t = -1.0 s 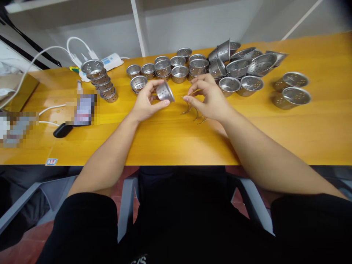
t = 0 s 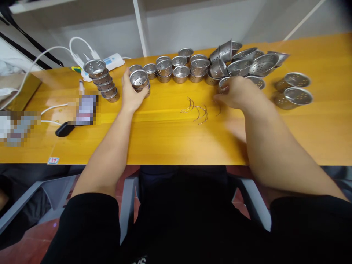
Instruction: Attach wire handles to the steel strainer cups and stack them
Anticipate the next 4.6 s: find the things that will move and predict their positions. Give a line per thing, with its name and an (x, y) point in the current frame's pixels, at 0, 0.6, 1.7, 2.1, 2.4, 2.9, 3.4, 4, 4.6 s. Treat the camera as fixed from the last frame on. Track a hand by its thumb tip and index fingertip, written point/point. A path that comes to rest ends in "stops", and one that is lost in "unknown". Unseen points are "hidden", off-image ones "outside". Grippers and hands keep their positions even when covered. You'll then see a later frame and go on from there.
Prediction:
perforated steel strainer cup: (225, 85) (173, 98) (166, 91) (132, 72) (136, 73) (138, 76) stops
perforated steel strainer cup: (218, 68) (218, 68) (218, 68) (218, 68) (218, 68) (218, 69) (201, 80) (175, 98) (174, 98)
left hand: (150, 82)/(138, 72) (179, 115)/(179, 84) (172, 109)/(168, 78) (144, 77)/(129, 60) (146, 73)/(139, 69) (149, 83)/(148, 64) (159, 91)/(154, 62) (177, 117)/(180, 85) (177, 117)/(180, 87)
right hand: (217, 98)/(221, 97) (172, 112)/(173, 108) (187, 103)/(183, 104) (181, 114)/(186, 111) (182, 110)/(184, 104) (203, 82)/(217, 65) unknown

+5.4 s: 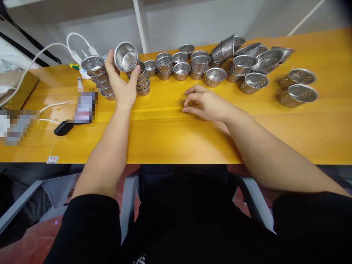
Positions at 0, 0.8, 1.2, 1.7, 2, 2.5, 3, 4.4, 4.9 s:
perforated steel strainer cup: (126, 57) (134, 65) (114, 64) stops
perforated steel strainer cup: (215, 77) (215, 77) (215, 77) (215, 77) (215, 77) (217, 78) (170, 93) (173, 104) (172, 104)
left hand: (131, 74)/(116, 49) (140, 79)/(117, 53) (174, 97)/(170, 74) (161, 98)/(153, 83) (160, 99)/(154, 85) (161, 100)/(159, 87) (183, 107)/(177, 79) (177, 120)/(179, 94) (180, 121)/(177, 96)
right hand: (180, 112)/(184, 109) (182, 116)/(186, 112) (184, 115)/(185, 112) (183, 115)/(185, 111) (183, 114)/(185, 110) (216, 89)/(213, 86) (175, 110)/(172, 105) (176, 116)/(177, 110) (177, 115)/(181, 110)

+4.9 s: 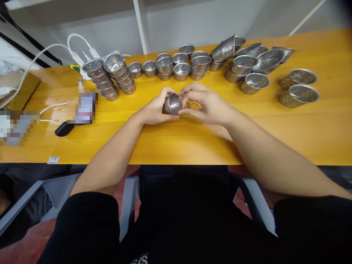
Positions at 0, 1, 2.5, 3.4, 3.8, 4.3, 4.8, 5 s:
perforated steel strainer cup: (173, 104) (158, 92) (160, 97) stops
perforated steel strainer cup: (201, 63) (201, 63) (201, 67) (172, 90) (173, 92) (167, 87) (156, 84) (157, 86)
left hand: (181, 122)/(178, 96) (163, 98)/(153, 81) (169, 94)/(158, 73) (184, 103)/(179, 80) (183, 105)/(180, 84) (172, 98)/(168, 74) (163, 94)/(151, 79) (164, 96)/(153, 81)
right hand: (177, 116)/(181, 110) (193, 82)/(201, 65) (204, 69)/(197, 71) (173, 103)/(171, 93) (173, 103)/(172, 95) (181, 93)/(183, 87) (184, 108)/(188, 103) (185, 109)/(188, 105)

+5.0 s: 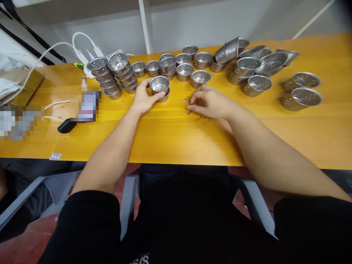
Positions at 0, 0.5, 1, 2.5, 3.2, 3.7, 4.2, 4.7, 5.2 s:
perforated steel strainer cup: (201, 79) (199, 79) (195, 72) (177, 94) (165, 86) (160, 82) stops
left hand: (166, 95)/(155, 81) (168, 98)/(157, 84) (173, 98)/(161, 65) (184, 111)/(180, 89) unknown
right hand: (186, 109)/(190, 105) (192, 96)/(194, 91) (192, 86)/(194, 85) (176, 109)/(176, 102) (184, 107)/(188, 102) (186, 112)/(189, 108) (186, 113)/(189, 109) (178, 88)/(182, 78) (180, 85)/(186, 85)

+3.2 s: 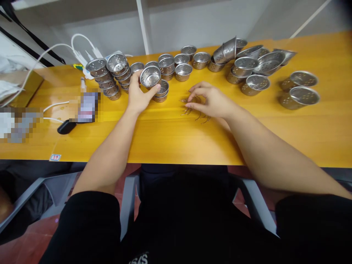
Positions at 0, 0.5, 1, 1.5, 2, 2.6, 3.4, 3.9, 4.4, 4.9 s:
perforated steel strainer cup: (164, 86) (159, 83) (159, 82) (158, 82) (159, 83) (156, 78) stops
perforated steel strainer cup: (183, 72) (183, 72) (183, 72) (183, 72) (185, 75) (172, 80) (174, 89) (173, 91) (170, 83) (156, 74)
right hand: (183, 107)/(187, 102) (185, 112)/(188, 108) (185, 113)/(188, 109) (177, 88)/(181, 78) (179, 85)/(185, 85) (168, 100)/(167, 92) (175, 104)/(172, 91) (176, 108)/(177, 101) (186, 98)/(186, 93) (179, 107)/(183, 103)

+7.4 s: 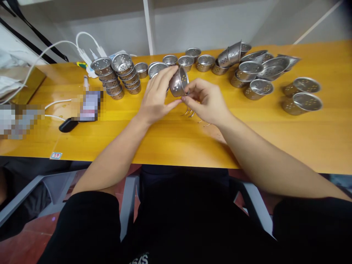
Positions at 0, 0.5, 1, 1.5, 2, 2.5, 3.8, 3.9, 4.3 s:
perforated steel strainer cup: (157, 71) (157, 71) (157, 71) (157, 71) (157, 71) (157, 71) (173, 100) (172, 100) (167, 102)
perforated steel strainer cup: (178, 81) (177, 91) (178, 93) (178, 94) (153, 58) hidden (172, 90) (171, 90) (167, 92)
thin curved wire handle: hidden (190, 87) (190, 87) (193, 90) (190, 103) hidden hidden hidden hidden
left hand: (184, 104)/(178, 70) (181, 109)/(181, 75) (181, 112)/(183, 81) (183, 113)/(185, 84) (165, 76)/(143, 46) unknown
right hand: (175, 103)/(182, 96) (183, 105)/(184, 86) (181, 111)/(181, 102) (184, 112)/(185, 105) (183, 103)/(188, 98) (180, 108)/(185, 104) (181, 94)/(181, 85) (176, 90)/(175, 79) (150, 82)/(144, 68)

